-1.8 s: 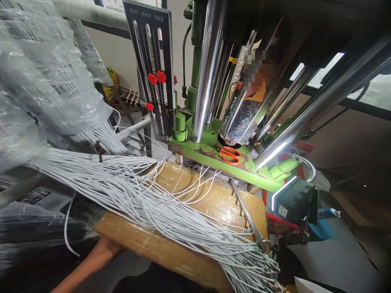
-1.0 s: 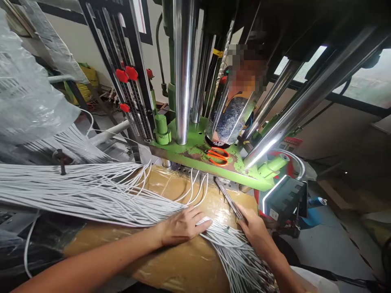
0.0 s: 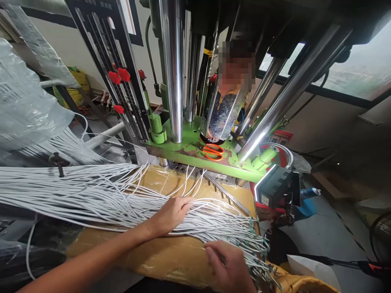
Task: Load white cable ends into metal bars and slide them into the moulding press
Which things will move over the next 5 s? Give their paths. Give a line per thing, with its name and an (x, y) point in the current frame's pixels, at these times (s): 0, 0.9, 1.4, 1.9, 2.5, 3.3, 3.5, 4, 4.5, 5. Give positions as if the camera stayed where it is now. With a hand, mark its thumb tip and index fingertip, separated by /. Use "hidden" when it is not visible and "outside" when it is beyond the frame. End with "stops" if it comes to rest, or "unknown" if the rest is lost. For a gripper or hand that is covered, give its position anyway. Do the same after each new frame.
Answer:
metal bar with pins: (227, 195) (227, 195) (227, 195) (227, 195) (223, 190) (212, 201) stops
small bunch of white cables: hidden (185, 259) (174, 246) (183, 231) (182, 218) (190, 234) (191, 233) (189, 218) (190, 213) (188, 220)
right hand: (209, 246)/(203, 246) (224, 232)/(220, 234) (215, 254)/(210, 249) (201, 228)/(198, 208) (241, 207)/(236, 205) (213, 224)/(214, 204) (213, 224)/(214, 205) (208, 224)/(212, 206) stops

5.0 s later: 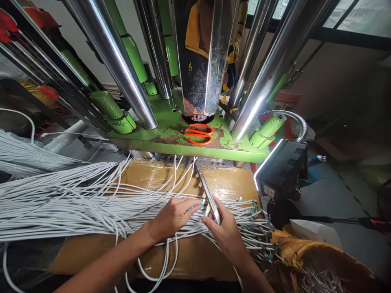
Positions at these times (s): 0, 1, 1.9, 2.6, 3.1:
metal bar with pins: (208, 192) (208, 192) (207, 191) (226, 196) (226, 199)
small bunch of white cables: (180, 216) (179, 208) (180, 204) (200, 203) (199, 209)
left hand: (198, 209)/(204, 205) (192, 192)/(195, 190) (192, 191)/(203, 190) unknown
right hand: (204, 217)/(207, 197) (205, 215)/(206, 196) (204, 215)/(204, 196) (214, 224)/(218, 213) (221, 224)/(217, 207)

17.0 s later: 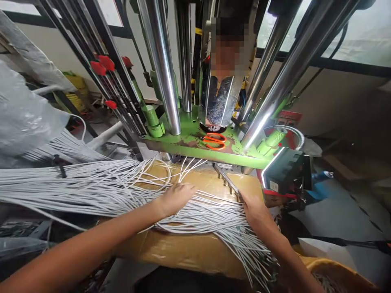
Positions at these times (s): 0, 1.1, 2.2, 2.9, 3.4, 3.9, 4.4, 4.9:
metal bar with pins: (229, 182) (231, 175) (220, 187) (214, 195) (215, 196) stops
small bunch of white cables: hidden (203, 234) (196, 227) (200, 230) (200, 228) (196, 217) (198, 217) (192, 208)
left hand: (193, 195)/(200, 196) (204, 250)/(198, 258) (205, 227)/(211, 227) (206, 229)/(218, 227) (210, 224)/(219, 226) (206, 213)/(210, 211) (205, 210)/(216, 209) (202, 197)/(201, 199)
right hand: (247, 202)/(237, 190) (223, 219)/(221, 219) (230, 209)/(223, 201) (218, 220)/(218, 201) (217, 223)/(217, 202) stops

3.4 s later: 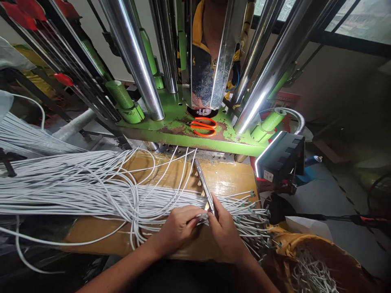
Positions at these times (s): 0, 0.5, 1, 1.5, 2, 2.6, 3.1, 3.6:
metal bar with pins: (205, 186) (206, 189) (207, 189) (207, 188) (207, 186) (207, 187) (207, 186) (213, 190)
small bunch of white cables: (188, 221) (184, 210) (186, 209) (179, 200) (182, 204) (182, 204) (182, 204) (187, 200)
left hand: (199, 215)/(208, 217) (194, 205)/(199, 202) (194, 202)/(206, 200) (189, 188)/(190, 191) (192, 189)/(200, 188) (191, 189)/(201, 188) (193, 187)/(200, 187) (195, 183)/(199, 181)

